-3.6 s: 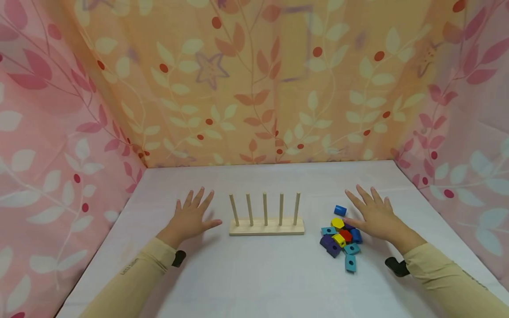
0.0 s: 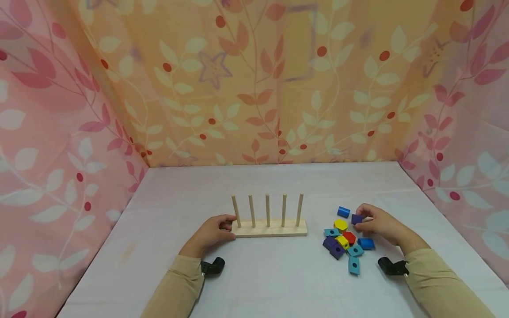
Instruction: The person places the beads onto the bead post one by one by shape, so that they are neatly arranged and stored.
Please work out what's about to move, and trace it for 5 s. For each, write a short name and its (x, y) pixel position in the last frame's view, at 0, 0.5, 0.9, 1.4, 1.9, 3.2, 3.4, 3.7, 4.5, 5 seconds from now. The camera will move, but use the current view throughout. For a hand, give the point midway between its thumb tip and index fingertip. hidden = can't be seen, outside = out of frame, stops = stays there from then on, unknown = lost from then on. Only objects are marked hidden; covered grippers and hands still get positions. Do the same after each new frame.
purple pentagonal bead: (357, 219) (353, 212) (340, 197) (313, 177) (283, 173) (235, 190) (233, 192) (233, 192) (235, 204) (238, 217)
right hand: (354, 223) (351, 213) (338, 197) (312, 178) (282, 175) (231, 192) (231, 192) (232, 190) (236, 204) (239, 218)

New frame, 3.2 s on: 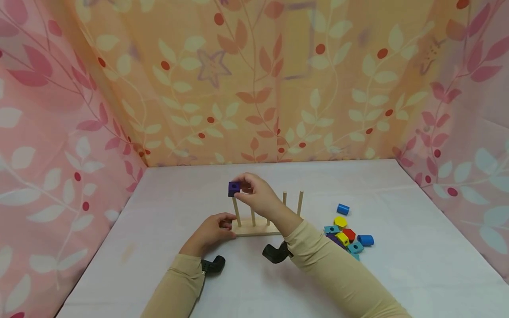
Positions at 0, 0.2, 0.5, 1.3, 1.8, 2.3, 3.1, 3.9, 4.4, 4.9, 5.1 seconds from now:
purple pentagonal bead: (235, 188) (233, 190) (233, 190) (235, 202) (238, 215) (238, 219) (239, 224) stops
right hand: (231, 190) (231, 190) (232, 188) (236, 202) (239, 217) (240, 221) (242, 220) (245, 211) (262, 215) (299, 216) (311, 220)

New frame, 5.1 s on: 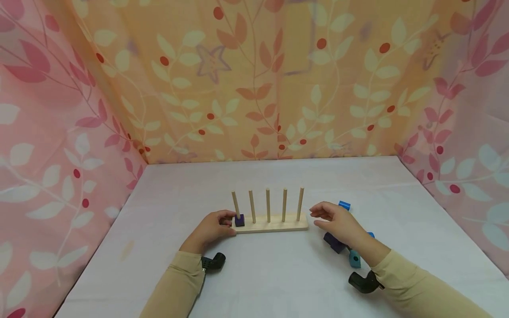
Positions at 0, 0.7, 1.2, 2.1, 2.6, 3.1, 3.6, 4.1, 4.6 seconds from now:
purple pentagonal bead: (338, 246) (338, 246) (337, 245) (335, 238) (331, 218) (320, 193) (304, 179) (260, 182) (234, 186)
right hand: (312, 218) (336, 234) (338, 244) (335, 239) (330, 221) (320, 196) (303, 182) (257, 184) (232, 185)

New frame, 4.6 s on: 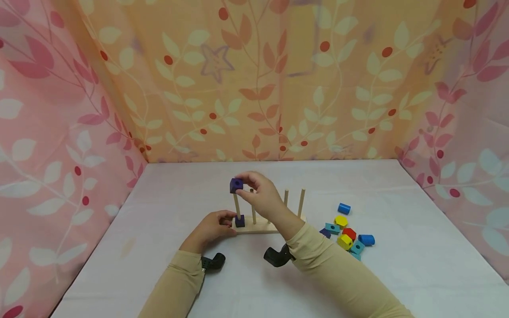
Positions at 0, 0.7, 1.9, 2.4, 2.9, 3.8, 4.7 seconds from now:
purple pentagonal bead: (236, 185) (234, 189) (239, 213) stops
right hand: (234, 185) (234, 186) (238, 213) (239, 217) (239, 217) (250, 212) (294, 215)

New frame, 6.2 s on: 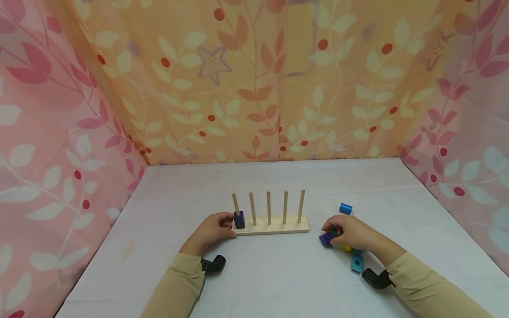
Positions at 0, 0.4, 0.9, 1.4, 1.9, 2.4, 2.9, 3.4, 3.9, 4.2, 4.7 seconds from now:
purple pentagonal bead: (327, 238) (328, 242) (327, 230) (323, 190) (300, 174) (258, 180) (233, 189) (233, 194) (237, 206) (238, 210) (238, 211)
right hand: (326, 239) (326, 245) (325, 233) (321, 192) (297, 175) (255, 181) (232, 189) (233, 192) (237, 204) (237, 210) (238, 211)

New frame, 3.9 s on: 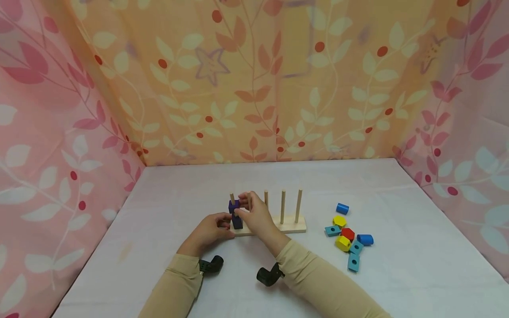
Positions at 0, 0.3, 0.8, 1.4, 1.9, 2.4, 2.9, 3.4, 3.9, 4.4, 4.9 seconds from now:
right hand: (235, 204) (235, 210) (236, 211) (242, 211) (255, 217) (284, 212) (321, 208) (341, 211) (339, 220) (338, 224) (341, 225)

